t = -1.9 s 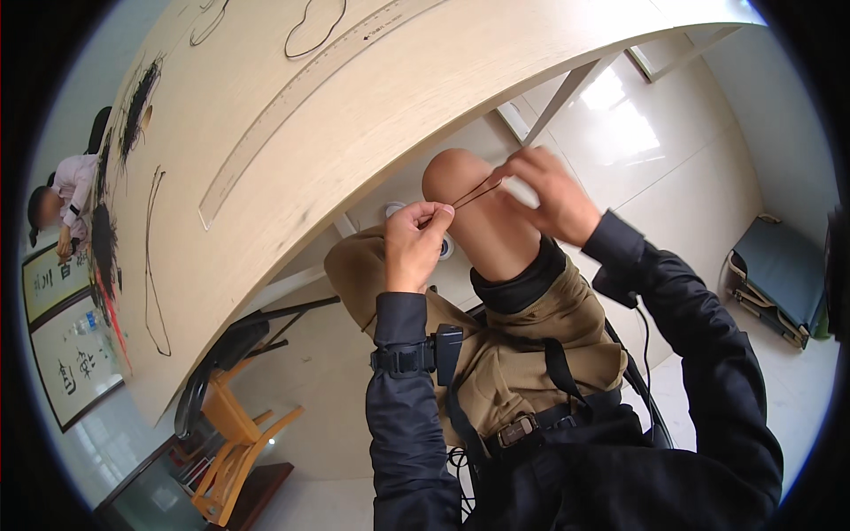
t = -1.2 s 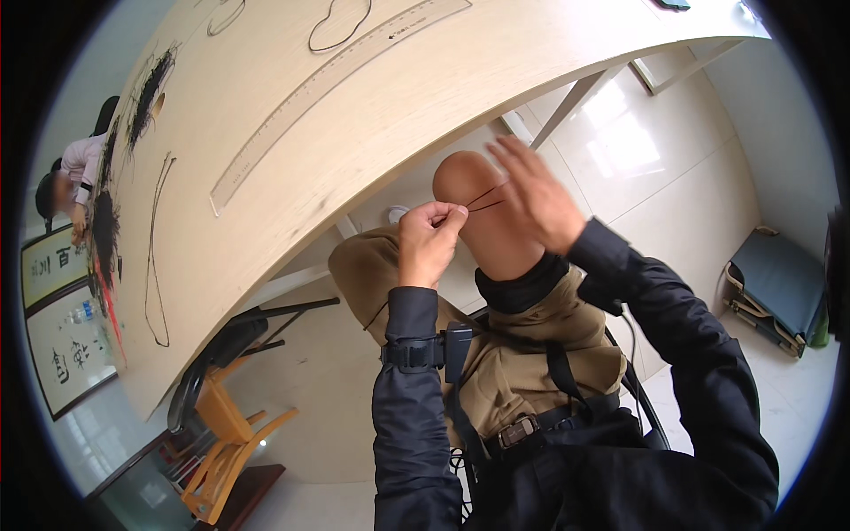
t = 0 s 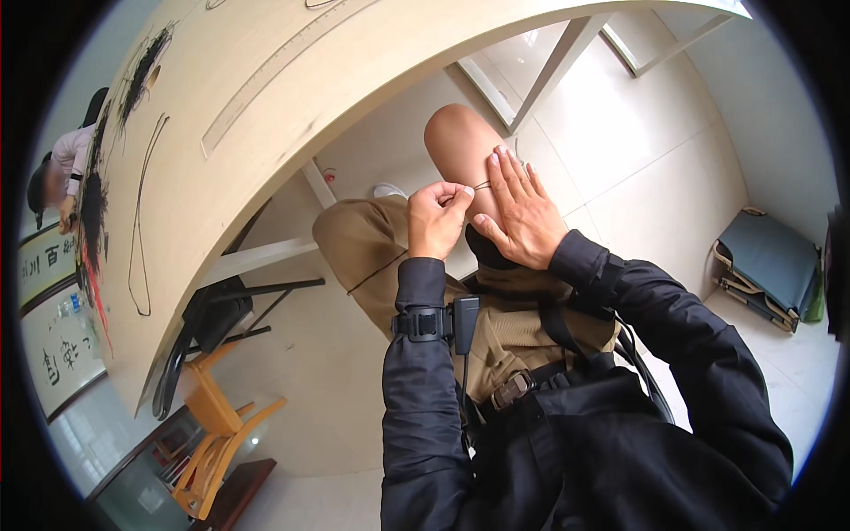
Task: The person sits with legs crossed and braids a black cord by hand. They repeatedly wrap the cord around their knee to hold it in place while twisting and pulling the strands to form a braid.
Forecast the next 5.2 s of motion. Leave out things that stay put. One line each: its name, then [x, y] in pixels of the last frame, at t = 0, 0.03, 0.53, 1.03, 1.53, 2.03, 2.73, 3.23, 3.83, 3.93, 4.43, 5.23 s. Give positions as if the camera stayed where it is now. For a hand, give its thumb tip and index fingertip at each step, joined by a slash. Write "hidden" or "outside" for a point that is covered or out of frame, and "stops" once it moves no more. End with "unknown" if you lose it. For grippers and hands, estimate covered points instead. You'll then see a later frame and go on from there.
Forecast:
black braiding cord: [483, 186] [482, 187] [480, 188] [469, 193] [461, 202] [446, 210] [451, 204] [458, 207] [460, 200] [459, 199] [478, 189] [503, 156]
left hand: [472, 188]/[469, 190] [472, 189]/[468, 191] [458, 195]/[457, 205] [441, 204]/[441, 212] [442, 228]/[435, 212] [398, 245]/[394, 237] [420, 226]/[416, 228] [438, 211]/[438, 219] [468, 202]/[456, 193] [468, 198]/[458, 194] [460, 190]/[458, 191] [431, 173]/[432, 176]

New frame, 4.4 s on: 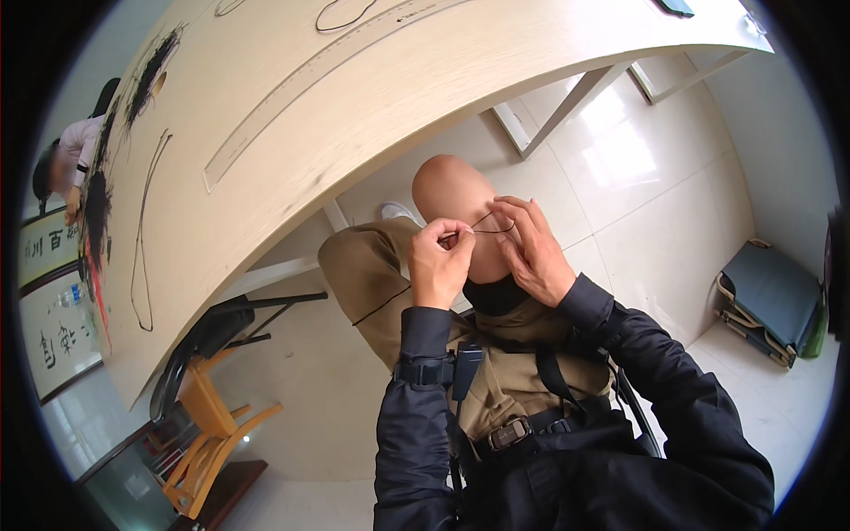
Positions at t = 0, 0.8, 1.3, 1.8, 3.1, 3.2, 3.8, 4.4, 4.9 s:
black braiding cord: [489, 230] [516, 192] [479, 198] [476, 193] [494, 215] [494, 216] [485, 222] [464, 233] [457, 240]
left hand: [470, 229]/[468, 229] [441, 210]/[442, 212] [444, 207]/[446, 211] [452, 200]/[454, 202] [484, 217]/[486, 219] [485, 218]/[488, 219] [465, 223]/[465, 234] [421, 242]/[426, 257] [423, 264]/[422, 260]
right hand: [505, 238]/[493, 206] [584, 130]/[600, 122] [510, 176]/[501, 161] [490, 161]/[483, 149] [485, 245]/[504, 181] [486, 246]/[506, 182] [491, 252]/[505, 188] [488, 253]/[496, 190] unknown

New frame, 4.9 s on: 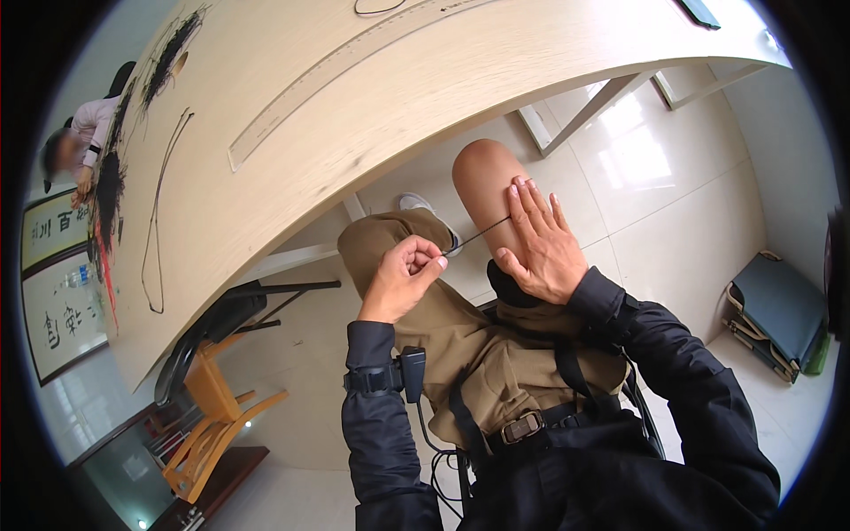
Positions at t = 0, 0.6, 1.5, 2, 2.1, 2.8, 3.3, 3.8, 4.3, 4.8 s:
black braiding cord: [479, 234] [499, 224] [527, 196] [503, 211] [509, 217] [514, 228] [490, 236] [475, 244] [484, 240] [499, 226]
left hand: [445, 256]/[444, 251] [511, 217]/[503, 214] [487, 194]/[487, 200] [492, 217]/[492, 222] [497, 217]/[500, 220] [496, 235]/[488, 244] [448, 260]/[442, 255] [419, 278]/[416, 262] [453, 263]/[449, 247] [474, 248]/[471, 247]

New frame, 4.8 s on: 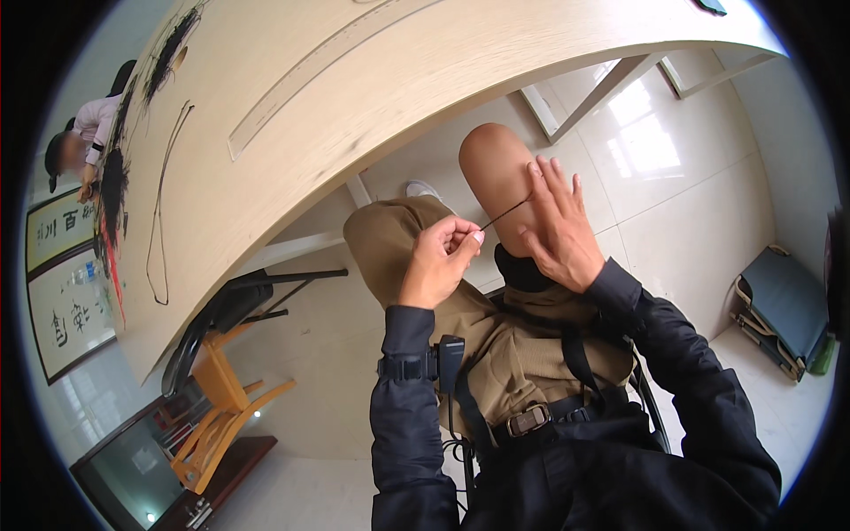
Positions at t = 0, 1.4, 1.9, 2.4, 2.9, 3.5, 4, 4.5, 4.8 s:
left hand: [481, 235]/[478, 234] [499, 254]/[497, 252] [497, 251]/[501, 249] [498, 252]/[502, 251] [501, 250]/[505, 250] [502, 246]/[504, 245] [489, 242]/[496, 247] [503, 244]/[504, 242] [499, 242]/[501, 243]
right hand: [526, 224]/[534, 167] [506, 243]/[501, 251] [504, 246]/[503, 255] [508, 243]/[507, 254] [511, 243]/[509, 247] [510, 238]/[504, 244] [510, 232]/[499, 240] [509, 237]/[508, 254] [508, 242]/[508, 257]

